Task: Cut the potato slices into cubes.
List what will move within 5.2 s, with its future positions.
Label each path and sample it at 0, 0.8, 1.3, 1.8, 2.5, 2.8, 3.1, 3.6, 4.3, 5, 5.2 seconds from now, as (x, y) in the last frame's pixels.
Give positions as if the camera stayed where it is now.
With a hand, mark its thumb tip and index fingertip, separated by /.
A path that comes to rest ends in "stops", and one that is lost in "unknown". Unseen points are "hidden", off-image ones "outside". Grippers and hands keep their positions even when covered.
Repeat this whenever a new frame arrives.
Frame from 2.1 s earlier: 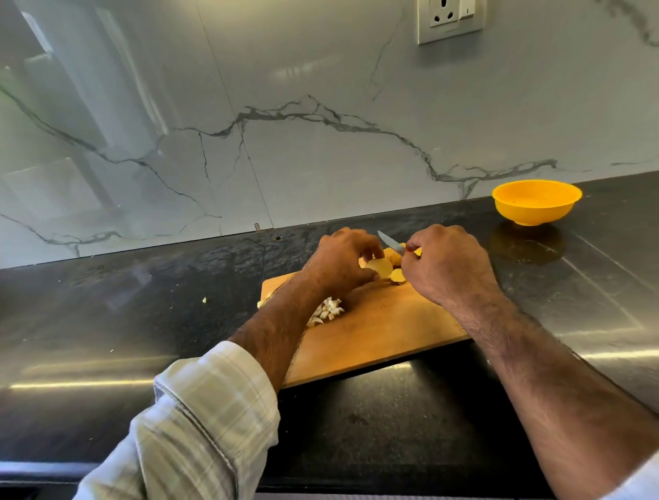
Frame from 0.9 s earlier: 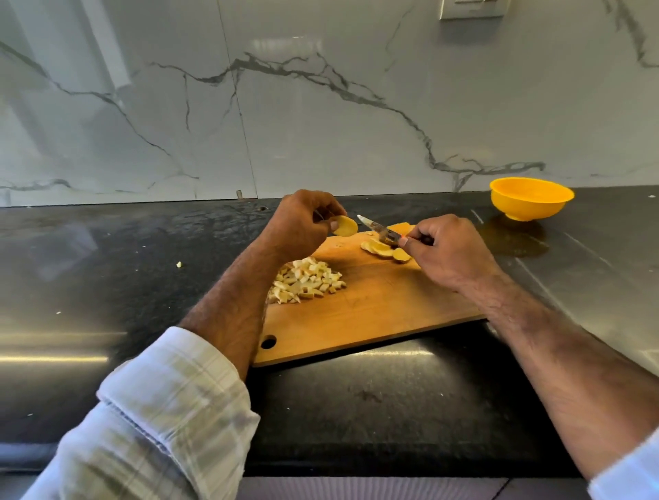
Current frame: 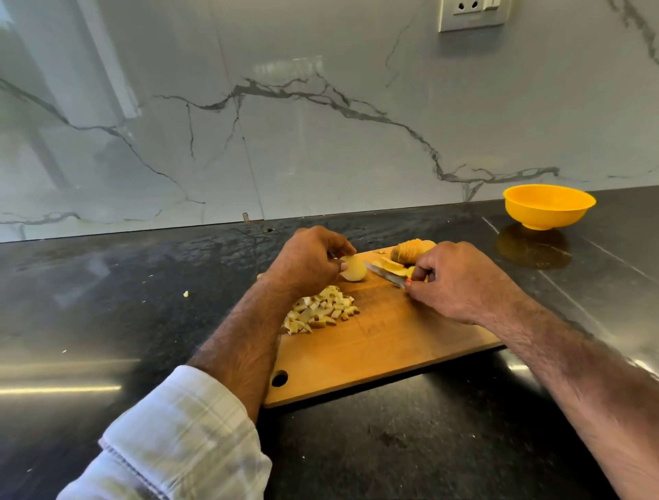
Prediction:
small knife with red handle: (396, 279) (394, 288) (391, 284) (394, 282) (387, 292) (383, 295) (383, 286) (378, 291) (385, 283) (378, 291) (387, 286)
round potato slice: (353, 269) (359, 276) (360, 278) (363, 278) (364, 282) (363, 282) (364, 279) (362, 283) hidden hidden (359, 275)
round potato slice: hidden hidden hidden hidden hidden hidden hidden hidden (357, 276) (364, 270) (376, 266)
left hand: (344, 261)/(354, 248) (342, 275)/(360, 270) (359, 281)/(357, 271) (363, 281)/(358, 272) (362, 280)/(363, 272) (363, 282)/(364, 274) (360, 281)/(360, 275) (361, 280)/(360, 274) (342, 259)/(349, 250) (336, 256)/(345, 249) (359, 271)/(356, 266)
right hand: (403, 284)/(412, 287) (395, 295)/(395, 293) (394, 289)/(391, 292) (384, 289)/(391, 279) (388, 301)/(381, 291) (387, 309)/(373, 291) (385, 295)/(386, 303) (373, 300)/(367, 286) (388, 293)/(385, 289) (381, 299)/(372, 294) (388, 296)/(386, 291)

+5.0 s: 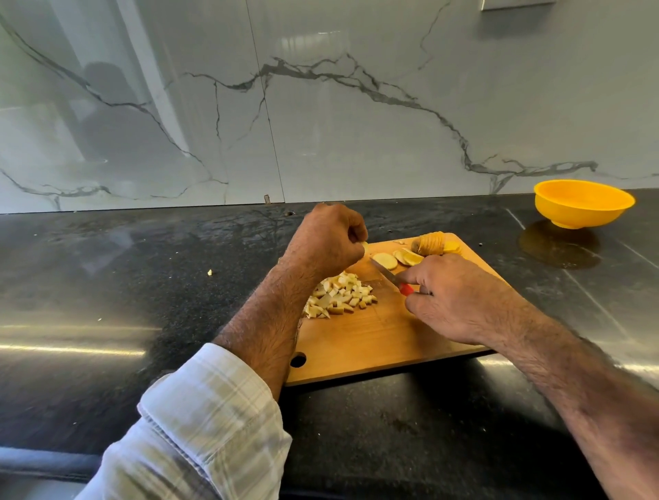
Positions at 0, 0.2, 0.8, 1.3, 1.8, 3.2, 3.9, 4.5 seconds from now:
small knife with red handle: (397, 282) (407, 278) (399, 276) (393, 285) (390, 290) (382, 275) (376, 290) (403, 276)
round potato slice: hidden (379, 265) (375, 270) (374, 273) (375, 273) (367, 270) stops
round potato slice: (384, 261) (397, 257) stops
left hand: (357, 244)/(366, 238) (380, 261)/(377, 256) (375, 266)/(370, 256) (370, 268)/(371, 264) (370, 270)/(372, 265) (358, 265)/(361, 262) (341, 259)/(360, 264) (368, 271)/(376, 253)
right hand: (401, 291)/(391, 284) (408, 288)/(405, 283) (401, 287)/(394, 277) (393, 294)/(392, 288) (395, 300)/(384, 288) (386, 285)/(376, 273) (377, 300)/(370, 280) (410, 285)/(396, 274)

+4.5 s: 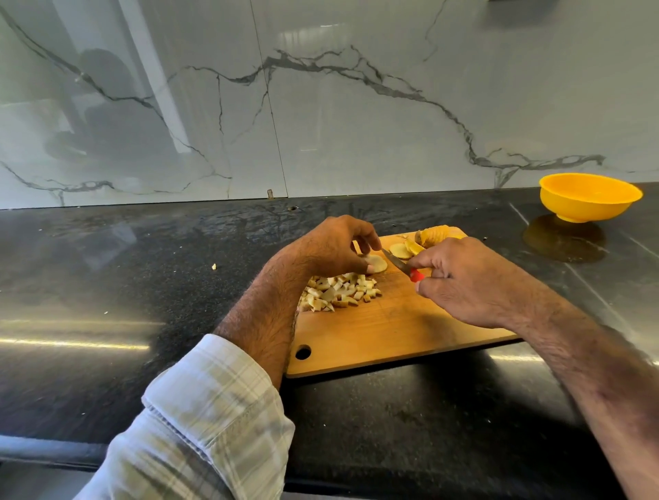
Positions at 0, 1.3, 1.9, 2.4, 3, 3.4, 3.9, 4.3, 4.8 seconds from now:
small knife with red handle: (408, 269) (408, 274) (407, 273) (408, 273) (403, 280) (398, 268) (396, 283) (395, 268) (390, 284)
left hand: (372, 265)/(381, 246) (373, 263)/(372, 243) (374, 260)/(372, 254) (378, 261)/(372, 255) (379, 264)/(379, 256) (373, 267)/(374, 262) (373, 267)/(376, 262) (367, 267)/(370, 262) (367, 266)/(369, 263)
right hand: (415, 278)/(401, 267) (412, 290)/(401, 271) (408, 287)/(399, 269) (409, 286)/(399, 267) (409, 296)/(396, 285) (404, 283)/(402, 278) (403, 297)/(388, 276) (399, 281)/(391, 272) (392, 295)/(382, 277)

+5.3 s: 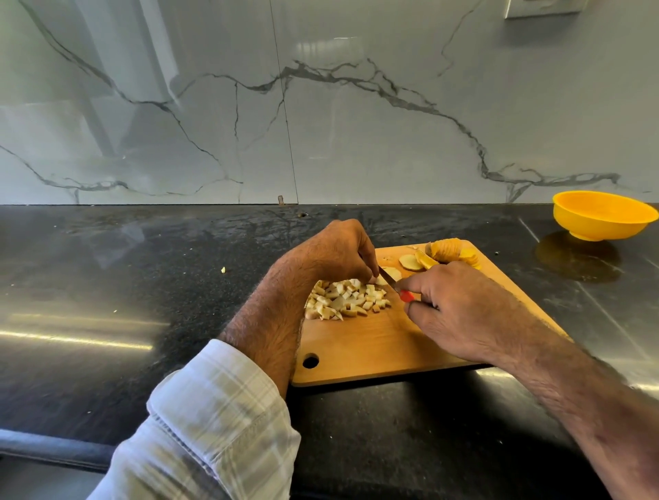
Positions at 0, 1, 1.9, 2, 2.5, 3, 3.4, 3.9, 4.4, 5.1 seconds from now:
small knife with red handle: (398, 289) (394, 293) (405, 287) (395, 292) (403, 286) (403, 288) (437, 260) (428, 274) (431, 264) (448, 248)
round potato slice: (389, 275) (388, 276) (379, 278) (364, 279) (352, 281) (352, 281) (352, 281) (352, 281) (352, 281) hidden
left hand: (372, 276)/(377, 272) (367, 271)/(370, 266) (345, 247)/(355, 243) (344, 248)/(354, 244) (347, 244)/(354, 242) (350, 234)/(356, 236) (380, 250)/(388, 247) (342, 250)/(366, 256) (353, 246)/(372, 245) (399, 271)/(422, 239)
right hand: (402, 295)/(390, 283) (400, 302)/(388, 296) (411, 297)/(394, 285) (402, 301)/(384, 288) (410, 296)/(393, 278) (412, 297)/(395, 278) (442, 268)/(431, 250) (435, 283)/(421, 266) (436, 274)/(425, 255) (450, 257)/(445, 239)

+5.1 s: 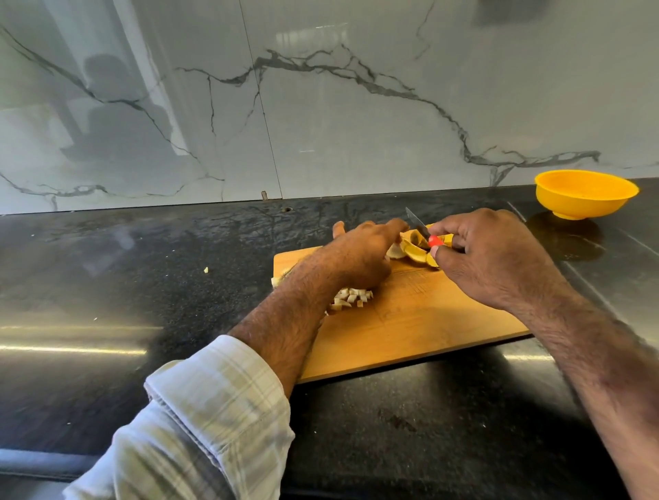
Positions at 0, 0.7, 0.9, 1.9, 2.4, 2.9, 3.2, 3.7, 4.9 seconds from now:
small knife with red handle: (428, 235) (407, 271) (405, 278) (402, 273) (401, 277) (395, 276) (399, 264) (391, 282) (381, 278)
round potato slice: (395, 250) (383, 265) (370, 260) (380, 263) stops
left hand: (383, 261)/(405, 227) (388, 268)/(377, 256) (370, 262)/(369, 249) (381, 263)/(377, 255) (381, 263)/(381, 255) (377, 266)/(381, 257) (376, 264)/(374, 258) (376, 266)/(377, 260) (368, 266)/(371, 262)
right hand: (431, 243)/(425, 225) (410, 283)/(404, 271) (412, 289)/(400, 272) (406, 283)/(401, 277) (399, 286)/(398, 279) (391, 285)/(390, 274) (402, 274)/(399, 279) (385, 293)/(393, 288) (371, 286)/(373, 276)

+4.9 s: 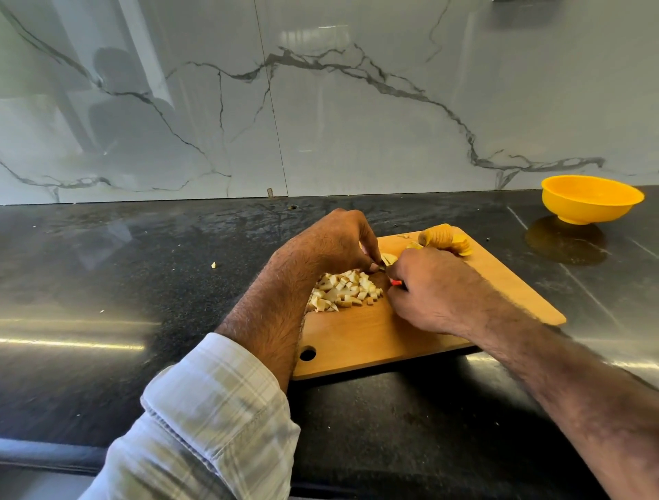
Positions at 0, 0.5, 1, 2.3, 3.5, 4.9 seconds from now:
small knife with red handle: (391, 277) (392, 276) (388, 274) (423, 270) (417, 278) (405, 280)
left hand: (377, 265)/(380, 261) (370, 262)/(375, 258) (367, 264)/(375, 260) (384, 265)/(394, 243) (392, 266)/(390, 261) (392, 268)/(393, 263)
right hand: (382, 285)/(383, 275) (393, 283)/(392, 281) (386, 279)/(383, 270) (424, 280)/(415, 262) (425, 289)/(412, 284) (408, 288)/(394, 273)

